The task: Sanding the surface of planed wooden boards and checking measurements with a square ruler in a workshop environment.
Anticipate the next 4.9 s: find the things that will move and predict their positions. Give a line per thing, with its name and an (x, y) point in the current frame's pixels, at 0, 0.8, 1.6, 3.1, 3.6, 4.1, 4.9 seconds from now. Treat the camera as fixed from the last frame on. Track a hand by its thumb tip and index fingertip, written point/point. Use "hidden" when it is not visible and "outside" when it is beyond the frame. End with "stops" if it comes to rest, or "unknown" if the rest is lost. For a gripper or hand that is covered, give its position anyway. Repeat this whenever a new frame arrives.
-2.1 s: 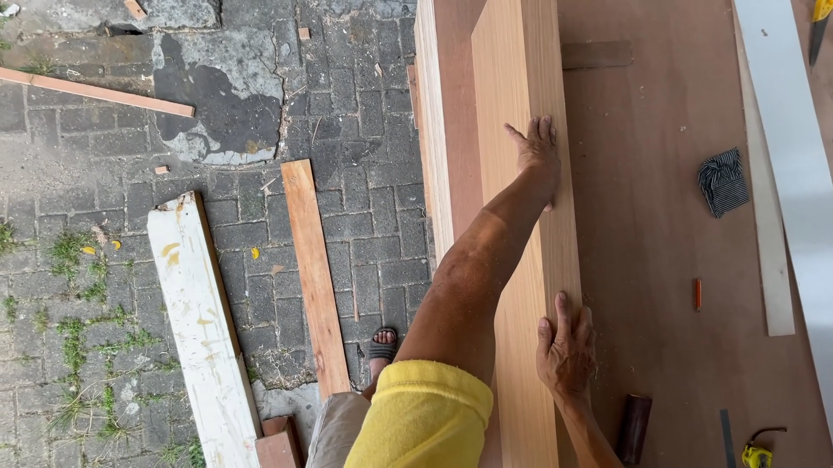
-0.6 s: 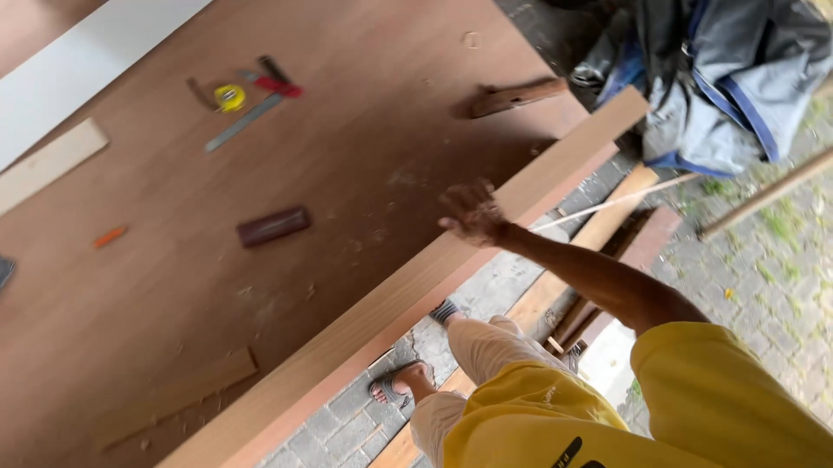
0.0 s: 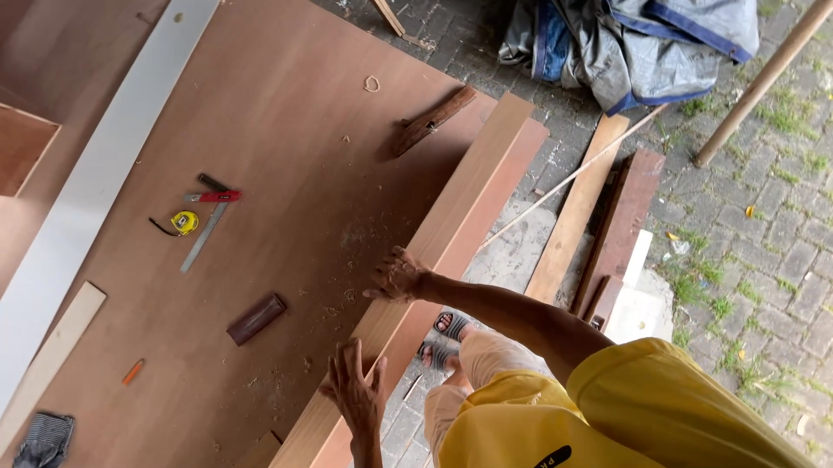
wide wood-grain laminated board: (414, 289) (425, 286) (407, 312) (361, 377) (387, 338) (402, 315) (368, 365)
long thin laminate strip: (401, 279) (409, 280) (395, 300) (348, 373) (379, 328) (397, 298) (356, 361)
left hand: (384, 358)/(360, 342) (380, 357)/(361, 337) (374, 368)/(357, 339) (384, 361)/(363, 328) (385, 351)/(353, 337) (409, 326)/(367, 309) (428, 295)/(386, 295)
right hand: (363, 295)/(383, 281) (483, 172)/(480, 158) (531, 111)/(517, 99) unknown

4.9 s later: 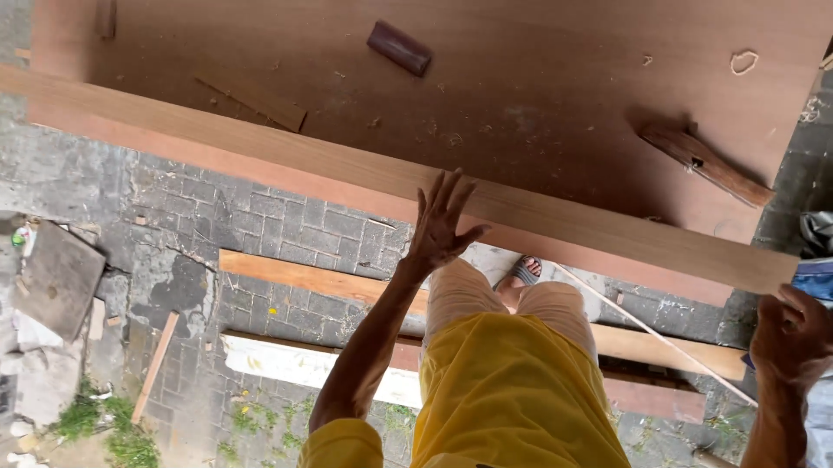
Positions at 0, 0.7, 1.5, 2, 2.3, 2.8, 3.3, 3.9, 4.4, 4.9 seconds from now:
wide wood-grain laminated board: (397, 190) (315, 139) hidden hidden hidden (524, 230) (586, 225) (666, 239) (689, 243) (676, 237)
long thin laminate strip: (397, 175) (313, 154) hidden hidden hidden (518, 240) (586, 233) (665, 248) (688, 248) (676, 242)
red utility knife: outside outside outside (456, 23) stops
steel try square with black handle: outside outside outside outside (492, 11) (604, 13) (731, 270) (747, 246) (739, 243) (739, 242)
left hand: (488, 228)/(474, 182) (375, 168)/(357, 124) unknown
right hand: (773, 303)/(783, 286) (490, 129)/(501, 120) outside outside (506, 22)/(526, 5) (621, 95)/(630, 90) (697, 325)/(699, 322) (736, 301)/(732, 299) (739, 301)/(734, 301) (738, 304)/(737, 304)

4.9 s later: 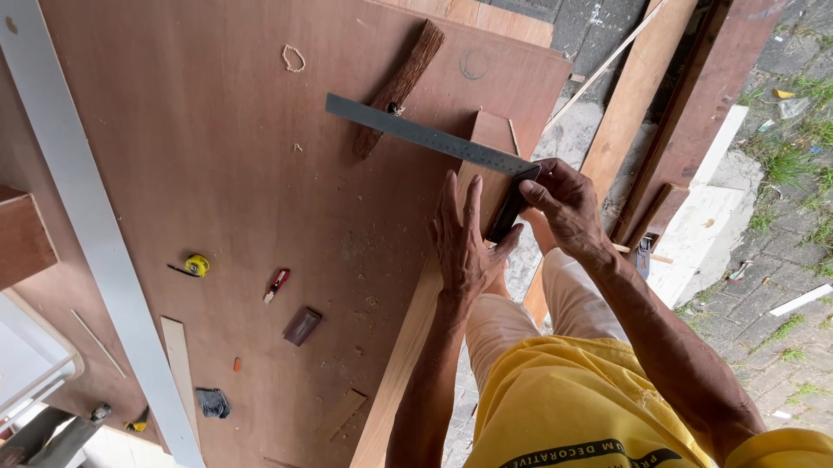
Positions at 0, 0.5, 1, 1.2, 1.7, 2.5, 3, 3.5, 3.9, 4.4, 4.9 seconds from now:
wide wood-grain laminated board: (419, 306) (422, 297) (421, 296) (421, 298) (418, 299) (457, 278) (395, 363) (381, 400) (381, 437) (390, 419) (396, 415)
long thin laminate strip: (424, 306) (428, 296) (427, 296) (426, 297) (425, 299) (463, 277) (385, 391) (381, 421) (387, 435) (383, 415) (387, 406)
steel try square with black handle: (456, 146) (457, 150) (456, 149) (455, 148) (456, 148) (646, 150) outside (398, 113) (340, 201) (348, 210) (348, 210)
left hand: (521, 225)/(482, 177) (520, 223)/(494, 181) (520, 221)/(500, 184) (517, 221)/(499, 186) (518, 221)/(496, 184) (518, 182)/(498, 150) (426, 343)/(387, 318) (412, 356)/(401, 353) (425, 345)/(400, 346) (427, 357)/(386, 366) (404, 377)/(379, 383)
right hand: (522, 183)/(523, 176) (519, 184)/(523, 166) (521, 186)/(522, 157) (520, 186)/(519, 159) (519, 187)/(522, 151) (660, 198)/(661, 189) (730, 87)/(742, 65) (435, 161)/(423, 139) (357, 226)/(350, 217) (415, 343)/(384, 311) (445, 331)/(403, 316)

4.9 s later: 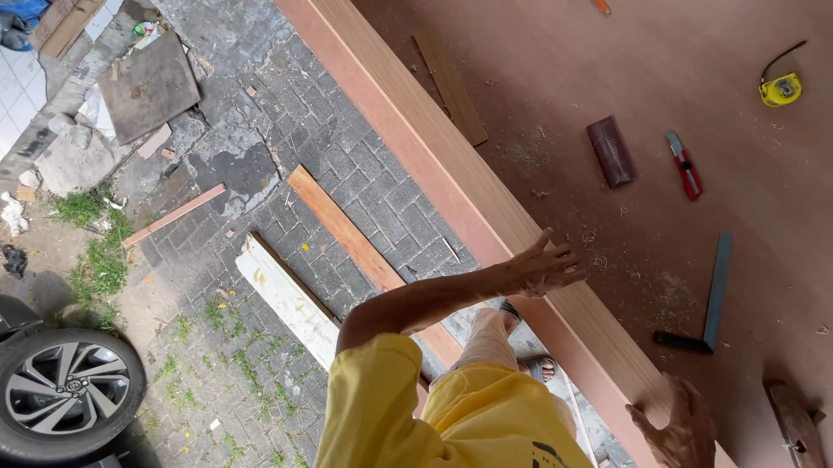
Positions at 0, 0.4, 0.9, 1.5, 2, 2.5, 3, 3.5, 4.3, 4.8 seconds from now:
wide wood-grain laminated board: (501, 234) (495, 243) (555, 283) (555, 283) (565, 293) (553, 276) (548, 244) (540, 208) (552, 167) (555, 122)
long thin laminate strip: (514, 227) (509, 230) (478, 278) (483, 327) (464, 335) (458, 331) (447, 342) (441, 339) (432, 332) (432, 325)
left hand: (552, 283)/(582, 273) (541, 298)/(586, 291) (507, 351)/(550, 343) (500, 360)/(528, 375) (470, 391)/(499, 396) (498, 388)/(518, 398) (456, 363)/(482, 367) (464, 369)/(492, 368) (480, 372)/(507, 373) (491, 372)/(511, 383)
right hand: (630, 405)/(668, 376) (631, 423)/(676, 396) outside/(646, 448) outside (612, 391)/(653, 355) (600, 364)/(640, 338) (590, 317)/(636, 296) (601, 297)/(641, 275) (597, 226)/(633, 202) (665, 165)/(687, 160)

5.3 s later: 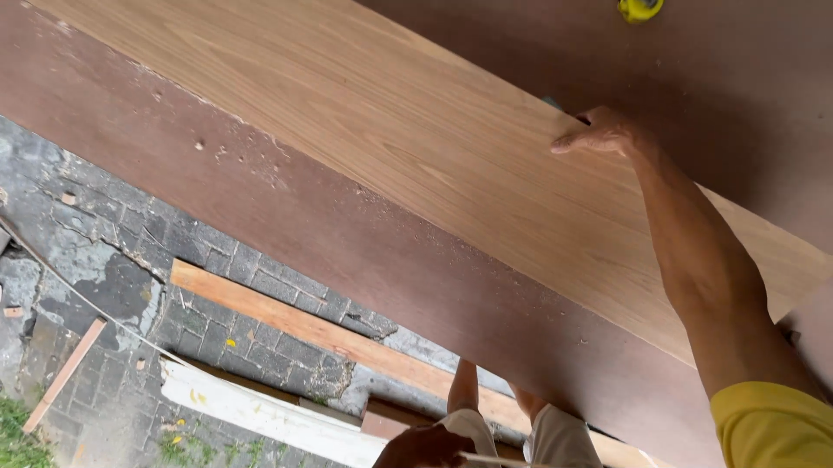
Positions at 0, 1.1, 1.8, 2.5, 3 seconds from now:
wide wood-grain laminated board: (416, 137) (487, 200) stops
long thin laminate strip: (429, 448) (522, 392) (610, 440) (644, 443) (610, 418)
left hand: (454, 458)/(465, 457) (480, 387)/(471, 385) (557, 445)/(538, 427) (559, 436)/(533, 423) (531, 392)/(509, 370)
right hand: (552, 151)/(568, 136) (632, 352)/(662, 339) (650, 457)/(684, 449) outside/(692, 460) outside/(689, 453)

